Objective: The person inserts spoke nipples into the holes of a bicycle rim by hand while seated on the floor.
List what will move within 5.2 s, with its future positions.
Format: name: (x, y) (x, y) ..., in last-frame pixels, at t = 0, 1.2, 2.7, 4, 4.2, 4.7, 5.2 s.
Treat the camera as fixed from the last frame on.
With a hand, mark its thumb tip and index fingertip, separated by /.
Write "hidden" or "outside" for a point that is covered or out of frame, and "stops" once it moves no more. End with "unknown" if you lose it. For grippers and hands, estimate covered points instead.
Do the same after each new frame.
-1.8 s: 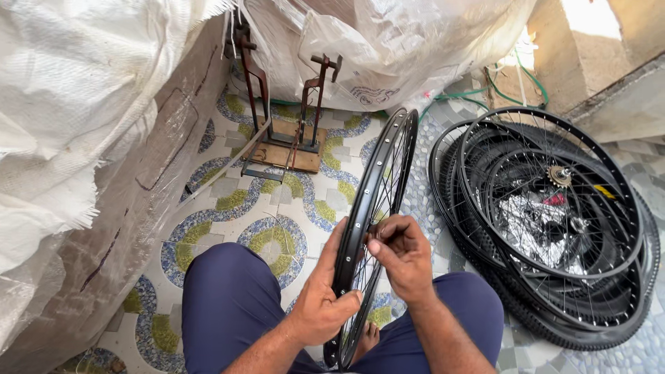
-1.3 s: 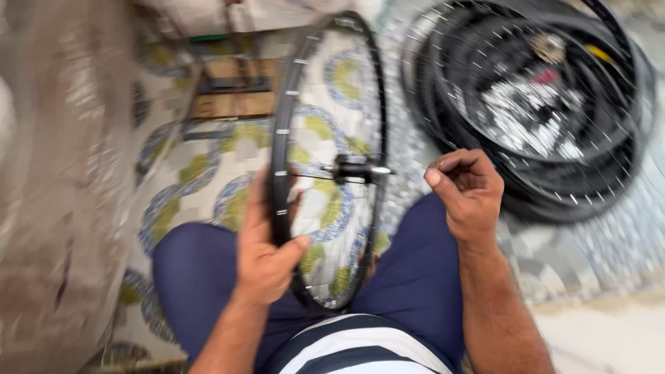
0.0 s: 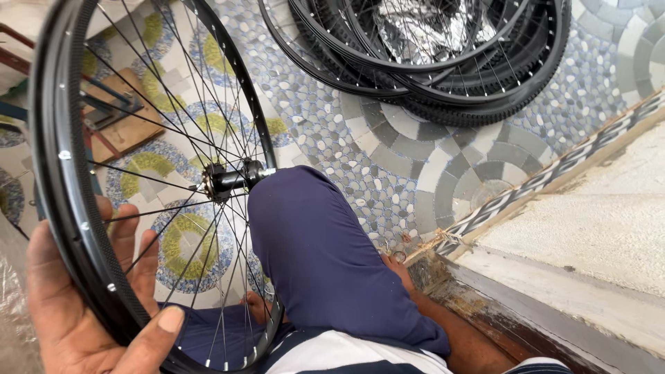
black spoked bicycle wheel: (182, 182) (186, 169) (246, 247) (202, 243) (204, 243) (209, 240) (200, 260)
small round metal spoke wrench: hidden hidden (314, 188) (237, 243) (239, 244) (234, 252) (236, 245)
left hand: (176, 301)/(51, 218) (106, 304)/(71, 227) (272, 326)/(225, 260) (235, 321)/(150, 279) (237, 322)/(151, 279) (240, 320)/(160, 273) (247, 326)/(155, 294)
right hand: (370, 266)/(379, 258) (362, 279)/(361, 272) (333, 177)/(322, 177) (238, 267)/(238, 249) (237, 266)/(242, 249) (241, 276)/(238, 257) (241, 256)/(228, 238)

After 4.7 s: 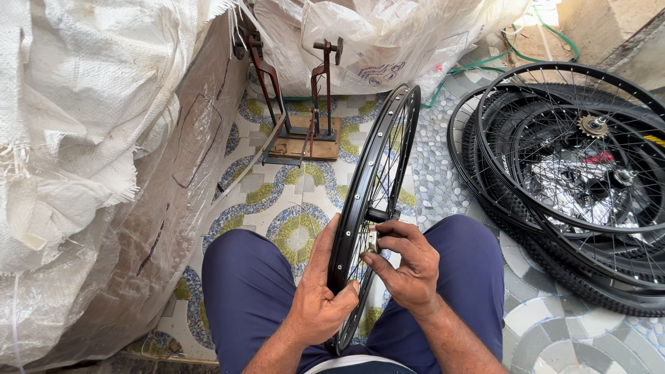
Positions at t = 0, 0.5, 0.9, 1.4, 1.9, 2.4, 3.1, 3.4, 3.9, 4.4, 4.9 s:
black spoked bicycle wheel: (374, 215) (372, 217) (367, 228) (360, 230) (356, 226) (355, 229) (357, 227) (353, 226) (355, 229) (358, 233) (360, 226)
left hand: (350, 288)/(332, 217) (354, 293)/(339, 217) (354, 301)/(330, 221) (349, 302)/(320, 225) (348, 299)/(315, 222) (349, 305)/(317, 226) (348, 301)/(323, 222) (367, 254)/(357, 172) (351, 304)/(339, 221) (347, 307)/(327, 225) (347, 308)/(330, 226)
right hand: (363, 260)/(373, 245) (370, 249)/(371, 230) (369, 256)/(359, 223) (362, 253)/(372, 240) (353, 253)/(359, 229) (375, 242)/(365, 228) (348, 251)/(363, 243) (379, 235)/(378, 227) (389, 224)/(386, 207) (348, 226)/(367, 209) (379, 218)/(363, 207)

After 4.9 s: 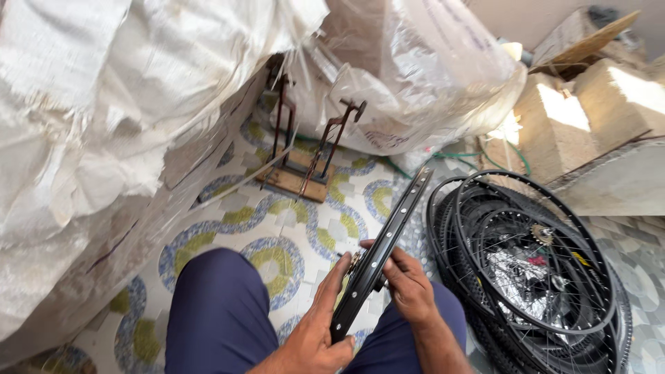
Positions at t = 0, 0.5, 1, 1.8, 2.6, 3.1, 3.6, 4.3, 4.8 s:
black spoked bicycle wheel: (373, 266) (375, 265) (379, 265) (378, 264) (384, 266) stops
left hand: (347, 344)/(343, 259) (344, 343)/(341, 258) (355, 339)/(345, 255) (361, 336)/(349, 253) (362, 341)/(350, 258) (360, 345)/(352, 260) (361, 344)/(350, 258) (361, 342)/(348, 257) (368, 338)/(356, 255)
right hand: (385, 262)/(368, 248) (354, 261)/(372, 253) (391, 264)/(379, 245) (395, 260)/(382, 244) (384, 273)/(380, 259) (366, 266)/(397, 266) (388, 269)/(374, 252) (382, 287)/(376, 255) (366, 262)/(395, 268)

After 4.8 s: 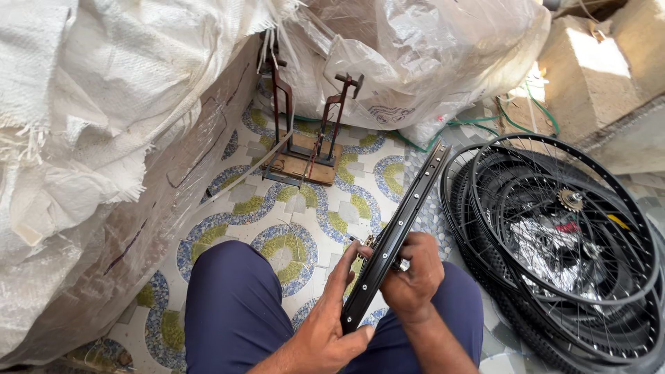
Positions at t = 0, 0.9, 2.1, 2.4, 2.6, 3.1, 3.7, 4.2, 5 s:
left hand: (366, 330)/(351, 244) (348, 341)/(354, 281) (342, 350)/(351, 305) (349, 347)/(352, 300) (347, 345)/(352, 296) (372, 332)/(361, 320) (359, 338)/(349, 323) (356, 334)/(346, 318) (356, 333)/(344, 319)
right hand: (363, 250)/(394, 255) (410, 259)/(416, 247) (371, 273)/(371, 251) (366, 265)/(384, 259) (386, 275)/(387, 259) (396, 276)/(368, 255) (353, 257)/(361, 241) (365, 287)/(362, 264) (368, 279)/(372, 257)

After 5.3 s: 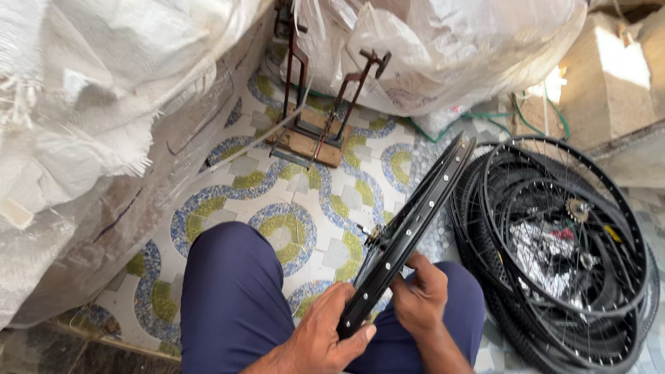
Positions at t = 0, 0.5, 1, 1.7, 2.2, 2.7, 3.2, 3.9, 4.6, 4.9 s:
left hand: (371, 329)/(358, 313) (369, 331)/(357, 315) (373, 336)/(356, 322) (372, 332)/(357, 317) (375, 332)/(362, 315) (377, 332)/(361, 317) (374, 332)/(358, 319) (372, 331)/(358, 312) (390, 302)/(388, 224) (403, 308)/(383, 224)
right hand: (383, 267)/(392, 256) (370, 255)/(399, 260) (397, 274)/(382, 248) (401, 269)/(389, 246) (386, 271)/(392, 257) (371, 264)/(401, 255) (397, 272)/(385, 249) (402, 274)/(396, 264) (404, 259)/(402, 243) (396, 277)/(398, 237)

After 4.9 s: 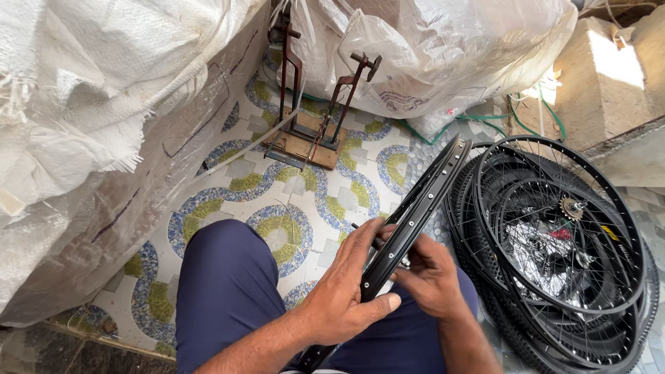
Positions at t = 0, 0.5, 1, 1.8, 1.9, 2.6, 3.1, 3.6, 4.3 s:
left hand: (394, 301)/(373, 219) (403, 298)/(376, 218) (406, 299)/(379, 217) (402, 299)/(374, 219) (403, 298)/(375, 218) (402, 299)/(372, 220) (400, 298)/(374, 219) (368, 306)/(368, 241) (398, 303)/(368, 217)
right hand: (389, 272)/(390, 233) (393, 259)/(395, 242) (397, 270)/(388, 235) (394, 270)/(391, 238) (387, 258)/(394, 236) (399, 275)/(388, 239) (376, 244)/(402, 246) (414, 256)/(421, 243) (382, 260)/(391, 239)

